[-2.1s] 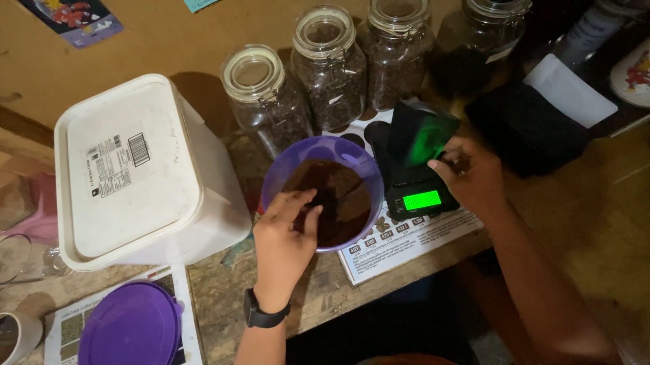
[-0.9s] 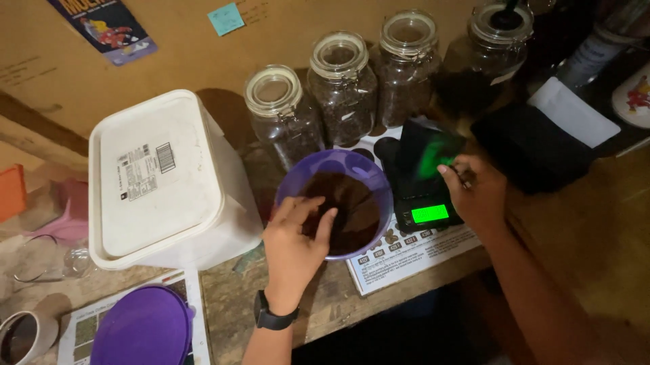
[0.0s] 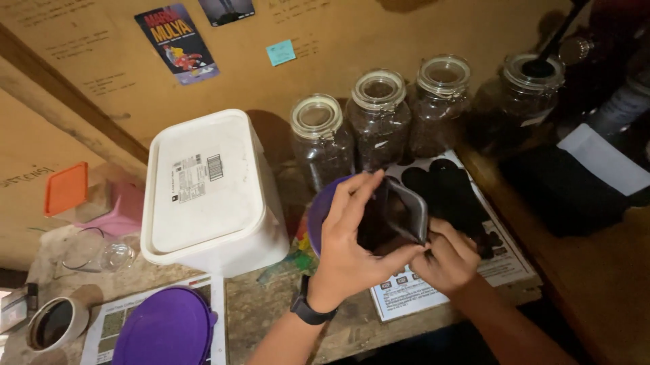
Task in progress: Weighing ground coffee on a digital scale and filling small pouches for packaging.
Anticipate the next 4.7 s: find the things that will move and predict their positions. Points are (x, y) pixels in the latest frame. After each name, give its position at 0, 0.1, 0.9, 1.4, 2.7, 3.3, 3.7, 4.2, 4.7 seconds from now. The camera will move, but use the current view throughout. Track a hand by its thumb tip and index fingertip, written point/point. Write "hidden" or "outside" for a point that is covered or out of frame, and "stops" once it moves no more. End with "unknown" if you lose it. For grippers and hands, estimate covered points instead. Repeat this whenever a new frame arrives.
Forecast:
small black pouch: (392, 216) (392, 217) (357, 177) (347, 181) (361, 192) (375, 200) (360, 196) (344, 171) (425, 146)
long black spoon: hidden hidden hidden (412, 196) (407, 188) (397, 202) (412, 192) (415, 210) hidden
left hand: (422, 244)/(382, 173) (410, 238)/(387, 179) (365, 203)/(356, 144) (343, 205)/(344, 150) (362, 219)/(360, 159) (370, 229)/(370, 167) (358, 221)/(356, 162) (360, 191)/(331, 137) (457, 169)/(414, 114)
right hand: (412, 237)/(422, 238) (417, 233)/(424, 241) (385, 219)/(384, 221) (465, 207)/(436, 198) (441, 193)/(431, 191) (424, 213)/(401, 205) (443, 203)/(437, 191) (456, 232)/(437, 218) (425, 261)/(415, 251)

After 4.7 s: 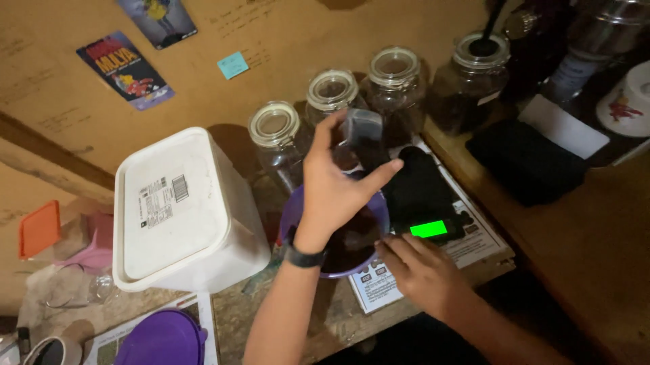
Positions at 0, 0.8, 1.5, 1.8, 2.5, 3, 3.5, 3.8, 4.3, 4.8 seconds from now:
small black pouch: (363, 144) (433, 163) (432, 163) (432, 163) (344, 133) (286, 167) (283, 177) (292, 185) (306, 189) (298, 184)
long black spoon: hidden hidden hidden hidden (381, 219) (349, 215) (372, 206) (395, 191) (352, 191) (389, 184)
left hand: (395, 162)/(348, 114) (458, 184)/(418, 121) (459, 191)/(413, 129) (457, 189)/(413, 130) (373, 154)/(329, 104) (310, 186)/(270, 134) (302, 199)/(272, 146) (306, 210)/(283, 153) (317, 217)/(297, 157) (312, 209)/(289, 151)
right hand: (390, 252)/(379, 244) (381, 249)/(383, 254) (381, 247)/(381, 253) (381, 245)/(381, 248) (387, 219)/(385, 217) (356, 220)/(354, 213) (398, 207)/(399, 197) (438, 191)/(442, 184) (378, 198)/(374, 199) (427, 199)/(433, 195)

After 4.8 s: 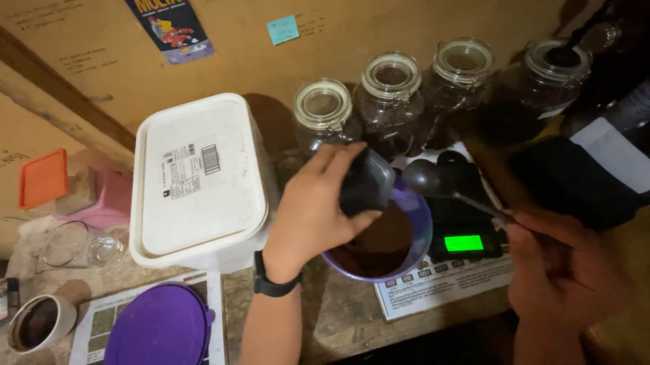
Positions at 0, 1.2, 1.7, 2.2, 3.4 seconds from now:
small black pouch: (366, 184) (480, 166) (484, 167) (484, 167) (381, 194)
long black spoon: (465, 200) hidden hidden (425, 286) (449, 240)
left hand: (375, 214)/(363, 145) (501, 192)/(472, 134) (510, 197)/(471, 130) (509, 198)/(472, 132) (399, 207)/(373, 154)
right hand: (512, 226)/(521, 222) (415, 279)/(407, 267) (414, 280)/(409, 265) (413, 281)/(412, 261) (507, 276)/(487, 274)

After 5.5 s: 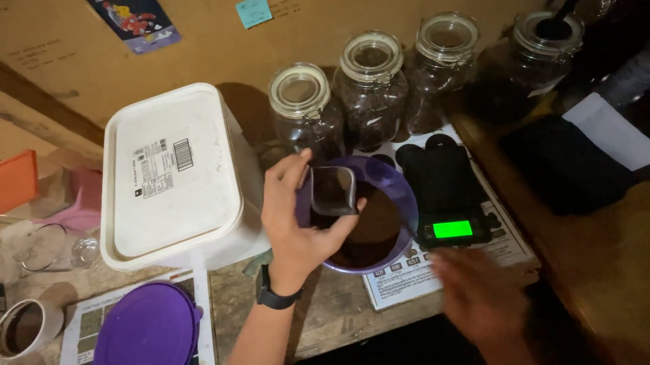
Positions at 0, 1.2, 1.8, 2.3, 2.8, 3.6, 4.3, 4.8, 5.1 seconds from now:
small black pouch: (331, 192) (459, 155) (461, 153) (462, 153) (423, 144) (362, 230) (356, 226) (337, 213) (333, 210)
long black spoon: (416, 240) (429, 267) (429, 265) (424, 262) (421, 270) (382, 243) (421, 241) (461, 235) (417, 251)
left hand: (360, 197)/(309, 153) (486, 177)/(450, 110) (494, 178)/(441, 110) (492, 176)/(440, 112) (445, 163)/(422, 102) (376, 236)/(356, 189) (376, 232)/(350, 186) (354, 210)/(319, 170) (355, 208)/(309, 169)
right hand: (456, 264)/(440, 263) (437, 285)/(428, 277) (439, 281)/(429, 275) (435, 281)/(424, 274) (450, 295)/(444, 291) (389, 259)/(384, 250) (445, 250)/(440, 247) (504, 254)/(512, 268) (454, 280)/(444, 276)

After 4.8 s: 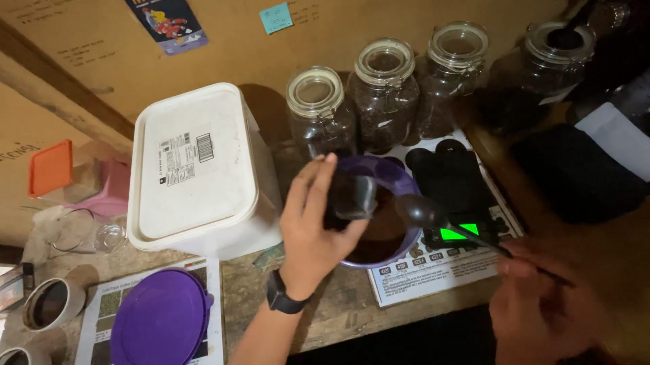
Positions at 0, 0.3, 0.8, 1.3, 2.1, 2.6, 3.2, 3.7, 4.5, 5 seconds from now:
small black pouch: (349, 200) (346, 197) (388, 218) (385, 219) (390, 217) (371, 207) (422, 127) (471, 148) (476, 150) (449, 131)
long black spoon: (469, 235) (423, 242) (403, 238) (421, 234) (439, 236) (462, 232) (406, 251) (408, 255) (407, 254) (402, 245)
left hand: (366, 199)/(334, 158) (367, 197)/(326, 156) (395, 225)/(374, 181) (391, 221)/(380, 181) (394, 222)/(380, 182) (381, 213)/(356, 171) (460, 153)/(416, 92) (490, 171)/(463, 114) (501, 177)/(458, 112) (483, 162)/(437, 101)
right hand: (512, 255)/(519, 269) (459, 272)/(450, 267) (422, 263)/(411, 259) (435, 241)/(437, 237) (473, 246)/(469, 239) (513, 244)/(508, 242) (428, 277)/(421, 269) (435, 273)/(429, 266) (431, 268)/(428, 260) (411, 276)/(429, 244)

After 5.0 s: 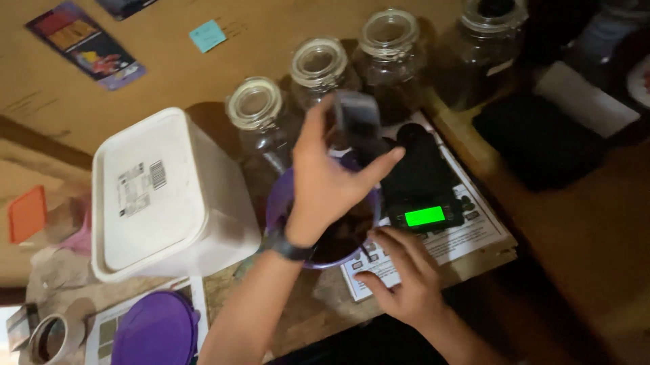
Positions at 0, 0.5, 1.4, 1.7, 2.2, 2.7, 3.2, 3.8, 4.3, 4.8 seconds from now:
small black pouch: (357, 127) (212, 326) (263, 302) (266, 297) (268, 298) (265, 304) (275, 295) (269, 296) (273, 307) (273, 304)
left hand: (395, 152)/(341, 98) (261, 315)/(177, 298) (262, 313)/(230, 289) (264, 305)/(246, 290) (261, 302)/(245, 288) (257, 306)/(237, 288) (265, 308)/(235, 289) (263, 310)/(235, 287) (259, 313)/(250, 299) (262, 314)/(241, 295)
right hand: (357, 272)/(371, 237) (292, 320)/(289, 299) (292, 293)/(295, 284) (295, 293)/(299, 289) (296, 293)/(309, 296) (291, 295)/(298, 291) (297, 296)/(314, 292) (292, 298)/(303, 286) (297, 301)/(298, 280) (294, 302)/(309, 298)

